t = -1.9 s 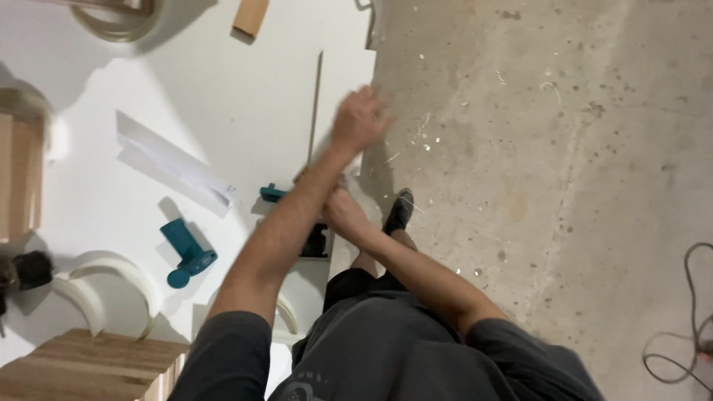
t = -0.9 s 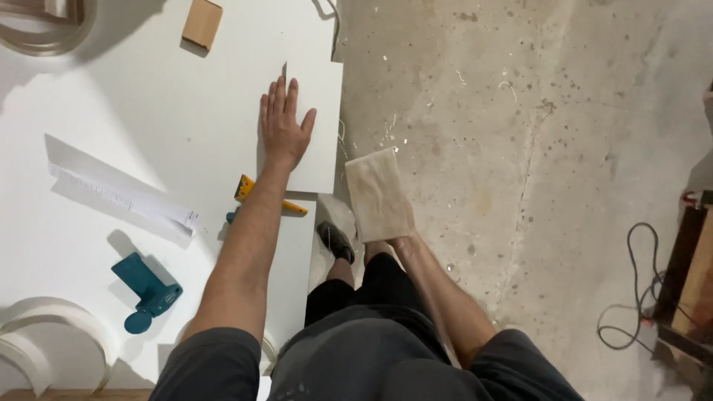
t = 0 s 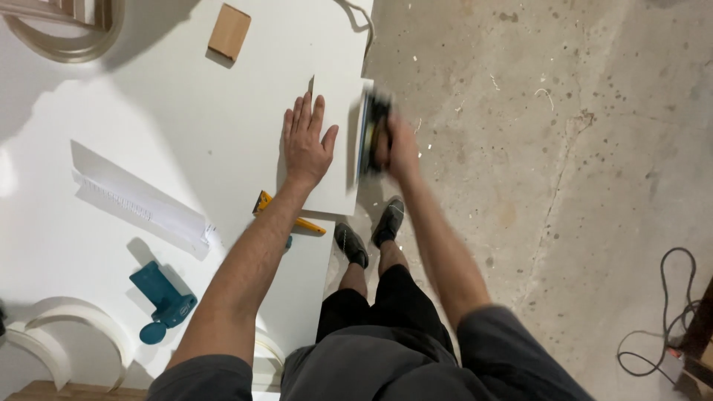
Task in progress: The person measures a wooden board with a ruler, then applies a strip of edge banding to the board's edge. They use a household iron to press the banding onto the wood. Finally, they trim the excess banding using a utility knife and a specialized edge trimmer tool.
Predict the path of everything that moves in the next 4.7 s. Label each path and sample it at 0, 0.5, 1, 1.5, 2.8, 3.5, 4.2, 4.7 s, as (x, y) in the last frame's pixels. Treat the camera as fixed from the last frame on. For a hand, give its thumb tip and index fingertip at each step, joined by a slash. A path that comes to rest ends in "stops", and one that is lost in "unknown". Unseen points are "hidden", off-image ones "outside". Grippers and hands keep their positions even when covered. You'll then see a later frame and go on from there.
black hand sander: (374, 133) (369, 152) (363, 185) (357, 208) (360, 199) (372, 88) (354, 247) (292, 310)
left hand: (337, 125)/(321, 96) (329, 123)/(320, 97) (317, 123)/(318, 99) (314, 121)/(316, 100) (311, 120)/(314, 97) stops
right hand: (393, 124)/(387, 137) (381, 136)/(376, 147) (365, 163)/(370, 169) (359, 185)/(364, 188) (373, 174)/(375, 181) (374, 75)/(376, 88) (336, 246)/(350, 243) (337, 231)/(332, 229)

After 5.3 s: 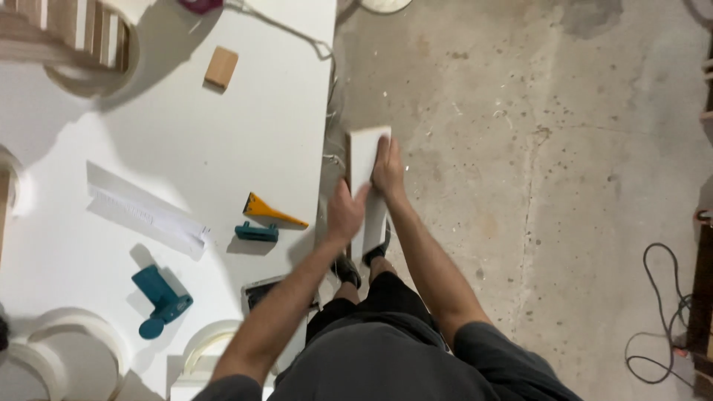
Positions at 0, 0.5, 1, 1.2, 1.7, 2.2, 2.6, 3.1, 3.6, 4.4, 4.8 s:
white rectangular board: (367, 184) (340, 142) (355, 170) (322, 152) (313, 145) stops
small teal edge trimmer: (256, 233) (256, 233) (256, 233) (256, 233) (256, 233) (239, 228) (352, 223) (340, 218) (341, 197) (365, 131) (363, 154)
left hand: (368, 182)/(354, 182) (343, 158)/(330, 153) (316, 158)/(313, 151) (316, 148)/(300, 131) (307, 144)/(289, 122) (315, 131)/(296, 103) (318, 131)/(301, 104) (317, 132)/(302, 107) (321, 134)/(304, 109) (307, 130)/(303, 111) (301, 129)/(298, 111)
right hand: (382, 135)/(379, 135) (371, 221)/(369, 225) (370, 169)/(364, 163) (334, 150)/(339, 153) (321, 142)/(332, 147) (273, 244)/(259, 224) (347, 222)/(349, 202) (340, 209)/(340, 199) (336, 190)/(345, 177) (359, 115)/(358, 115) (358, 144)/(358, 144)

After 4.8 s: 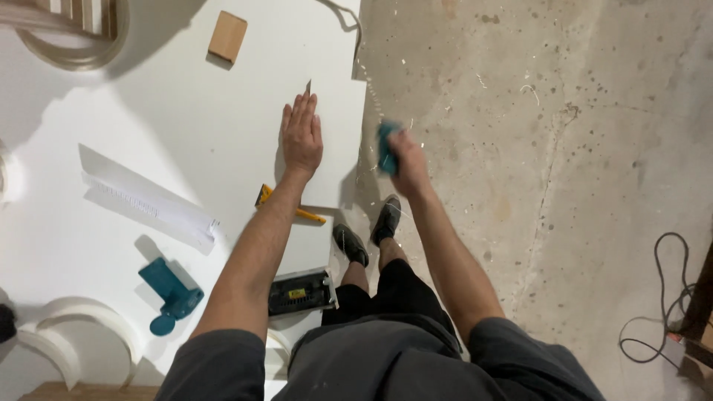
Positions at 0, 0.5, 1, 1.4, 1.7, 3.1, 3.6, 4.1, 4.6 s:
black hand sander: (299, 293) (298, 301) (377, 226) (377, 187) (367, 180) (366, 185) (368, 170) (373, 101) (368, 128)
small teal edge trimmer: (389, 148) (290, 246) stops
left hand: (319, 114)/(316, 93) (320, 114)/(318, 92) (324, 114)/(319, 92) (333, 116)/(319, 89) stops
right hand: (385, 139)/(385, 139) (274, 281)/(270, 271) (393, 212)/(378, 216) (390, 179)/(391, 179) (380, 162)/(378, 175) (372, 162)/(373, 167) (365, 157)/(370, 166) (377, 92)/(376, 107) (375, 106)/(374, 119)

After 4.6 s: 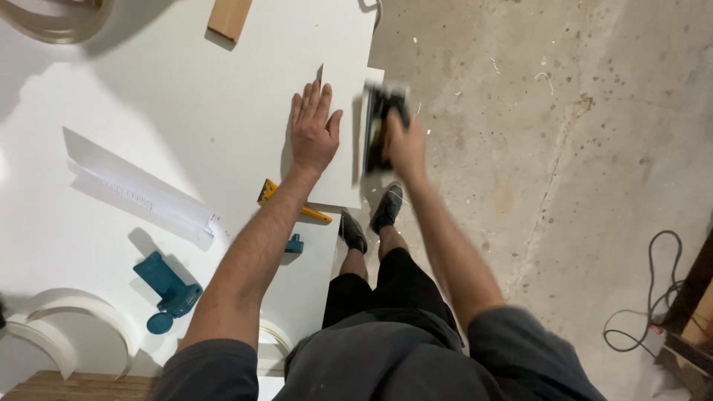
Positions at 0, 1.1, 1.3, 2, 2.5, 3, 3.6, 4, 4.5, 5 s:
black hand sander: (383, 129) (317, 281) (304, 292) (303, 300) stops
yellow razor scraper: (299, 207) (299, 207) (299, 207) (306, 235) (353, 236) (352, 236) (358, 213) (367, 173) (377, 117) (425, 142)
right hand: (392, 107)/(390, 121) (300, 300)/(313, 290) (272, 319)/(275, 303) (315, 239)/(318, 242) (353, 241)/(350, 245) (351, 234)/(348, 239) (357, 209)/(353, 213) (366, 167)/(363, 172) (376, 107)/(372, 112) (417, 137)/(414, 145)

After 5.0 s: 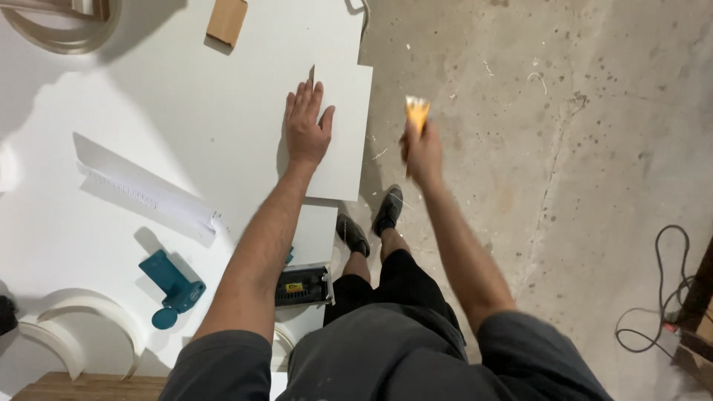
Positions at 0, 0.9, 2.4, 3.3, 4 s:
black hand sander: (299, 286) (290, 283) (372, 108) (368, 110) (359, 198)
yellow razor scraper: (414, 126) (306, 226) stops
left hand: (334, 104)/(320, 80) (331, 102)/(319, 78) (326, 102)/(320, 80) (314, 101)/(316, 80) (313, 102)/(315, 81)
right hand: (406, 120)/(404, 129) (290, 313)/(282, 289) (385, 96)/(381, 105) (375, 95)/(370, 110) (365, 181)/(365, 180)

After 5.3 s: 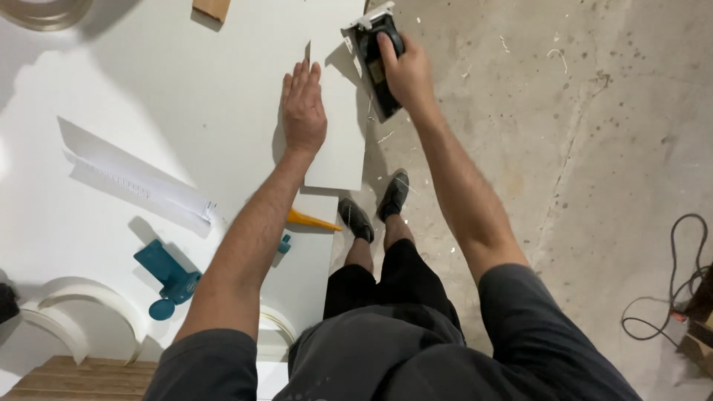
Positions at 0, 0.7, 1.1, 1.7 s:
black hand sander: (377, 63) (367, 199) (361, 215) (302, 287)
right hand: (381, 49)/(383, 59) (363, 183)/(369, 181) (352, 226)/(361, 221) (357, 173)/(366, 160)

